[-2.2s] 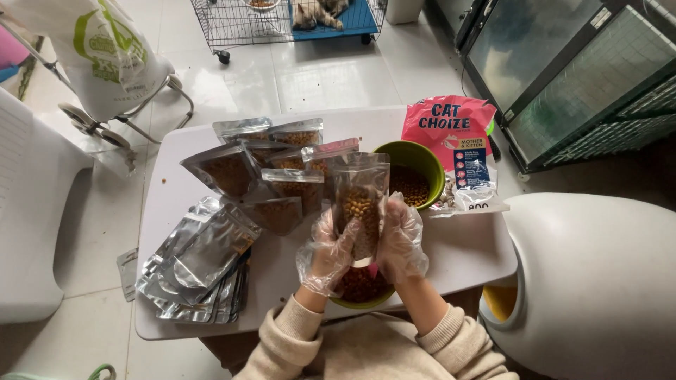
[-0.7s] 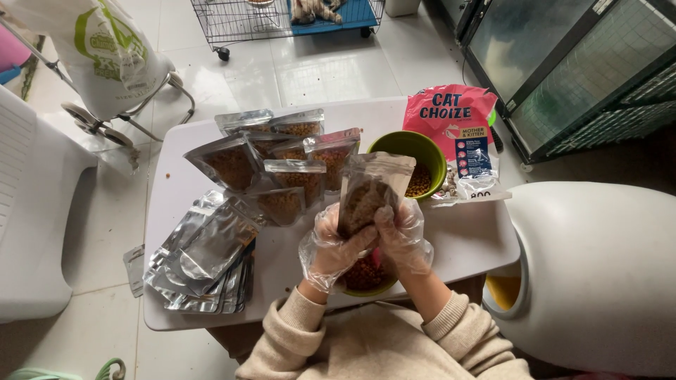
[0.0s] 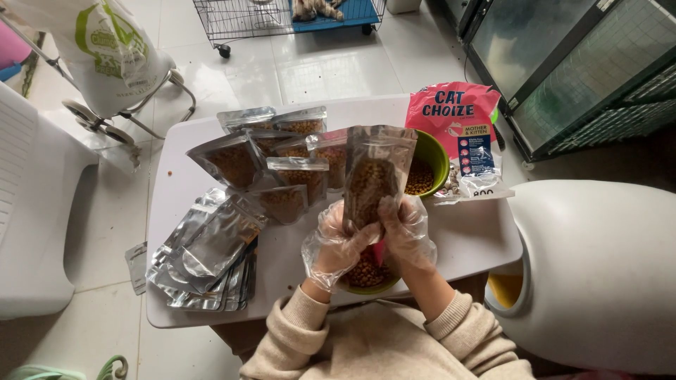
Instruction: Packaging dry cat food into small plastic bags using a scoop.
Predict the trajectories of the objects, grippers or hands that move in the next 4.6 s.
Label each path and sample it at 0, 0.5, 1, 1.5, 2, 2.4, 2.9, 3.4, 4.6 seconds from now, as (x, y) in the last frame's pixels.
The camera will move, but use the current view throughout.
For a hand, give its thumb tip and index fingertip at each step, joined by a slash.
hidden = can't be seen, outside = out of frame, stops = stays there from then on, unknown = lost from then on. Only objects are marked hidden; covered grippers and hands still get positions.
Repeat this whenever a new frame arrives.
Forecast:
clear silver pouch of cat kibble: (375, 183) (362, 179) (381, 169) (371, 176) (373, 173) (371, 175) (377, 188) (361, 200) (370, 211)
left hand: (383, 224)/(372, 229) (361, 205)/(363, 216) (381, 203)/(373, 200) (381, 218)/(353, 242) (348, 212)/(353, 238) (362, 209)/(353, 227) (369, 220)/(359, 229) (369, 214)/(362, 220) (373, 226)/(366, 223)
right hand: (382, 193)/(385, 219) (357, 210)/(350, 203) (374, 198)/(372, 210) (375, 195)/(374, 212) (345, 220)/(361, 218) (332, 221)/(348, 218) (367, 217)/(375, 217) (359, 225)/(361, 220) (356, 221)/(364, 215)

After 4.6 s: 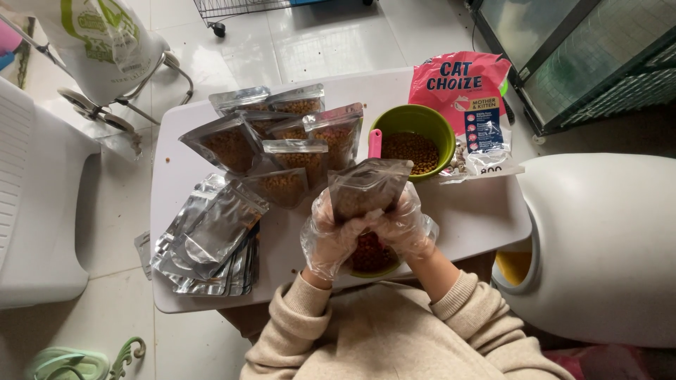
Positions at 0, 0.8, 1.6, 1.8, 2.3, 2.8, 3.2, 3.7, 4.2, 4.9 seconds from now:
clear silver pouch of cat kibble: (365, 192) (354, 185) (350, 179) (358, 179) (373, 172) (372, 179) (370, 181) (372, 181) (370, 185) (377, 203)
left hand: (368, 209)/(361, 205) (343, 197)/(342, 211) (325, 198)/(343, 190) (336, 192)/(347, 178) (351, 204)/(343, 196) (362, 204)/(367, 210) (335, 202)/(349, 222) (344, 197)/(356, 224) (352, 203)/(355, 209) (391, 218)/(371, 199)
right hand: (351, 203)/(360, 196) (346, 213)/(360, 215) (382, 178)/(374, 203) (380, 179)/(376, 199) (398, 180)/(389, 197) (393, 181)/(380, 201) (398, 184)/(387, 202) (396, 187)/(387, 206) (398, 190)/(390, 205) (407, 197)/(407, 179)

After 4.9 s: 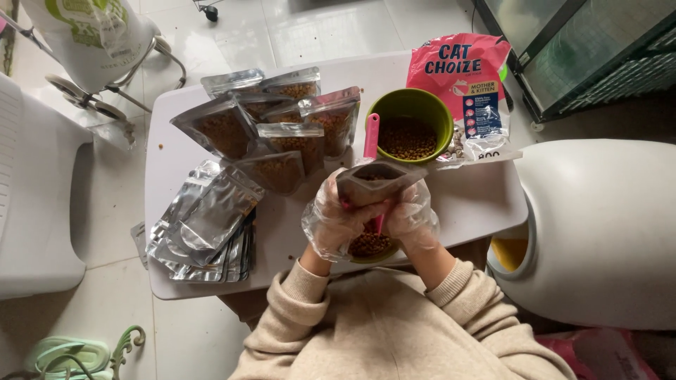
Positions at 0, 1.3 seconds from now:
clear silver pouch of cat kibble: (375, 187) (367, 172)
right hand: (405, 181)/(406, 162) (389, 183)/(388, 155)

